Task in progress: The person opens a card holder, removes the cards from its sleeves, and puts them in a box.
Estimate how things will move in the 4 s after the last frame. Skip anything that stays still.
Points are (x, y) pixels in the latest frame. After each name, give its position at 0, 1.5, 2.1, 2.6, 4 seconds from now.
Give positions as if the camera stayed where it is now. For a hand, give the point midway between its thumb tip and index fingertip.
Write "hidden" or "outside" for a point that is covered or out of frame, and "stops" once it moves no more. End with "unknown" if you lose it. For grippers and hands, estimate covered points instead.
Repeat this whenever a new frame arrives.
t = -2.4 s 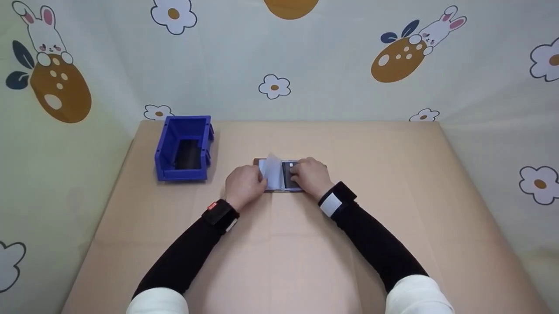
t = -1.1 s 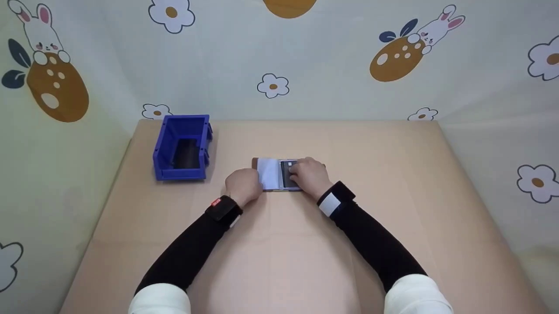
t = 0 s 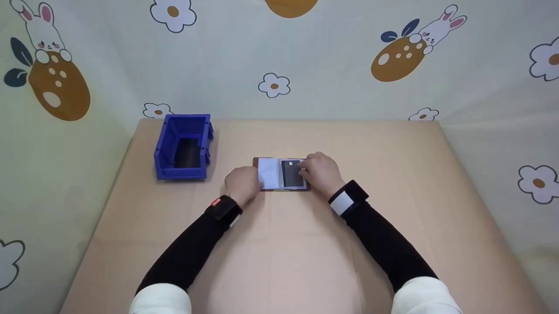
left hand: (252, 187) (253, 186) (266, 177) (275, 179) (276, 179)

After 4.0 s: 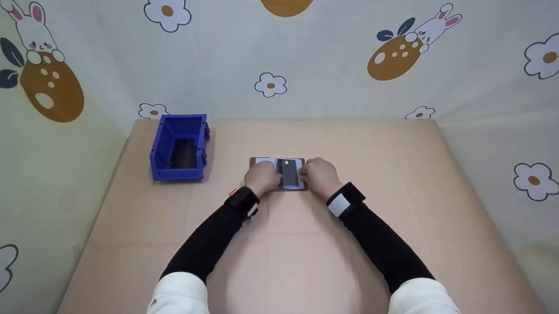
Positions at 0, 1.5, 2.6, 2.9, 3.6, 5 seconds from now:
black card with chip: (287, 173) (271, 165) (215, 132) (192, 129) (179, 140) hidden
left hand: (274, 179) (253, 173) (197, 144) (175, 141) (163, 151) (187, 152)

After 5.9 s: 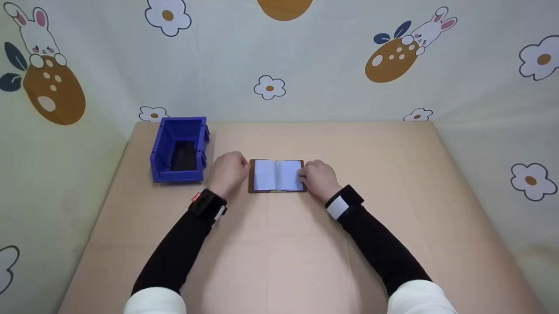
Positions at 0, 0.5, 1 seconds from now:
left hand: (242, 169) (253, 178) (252, 183)

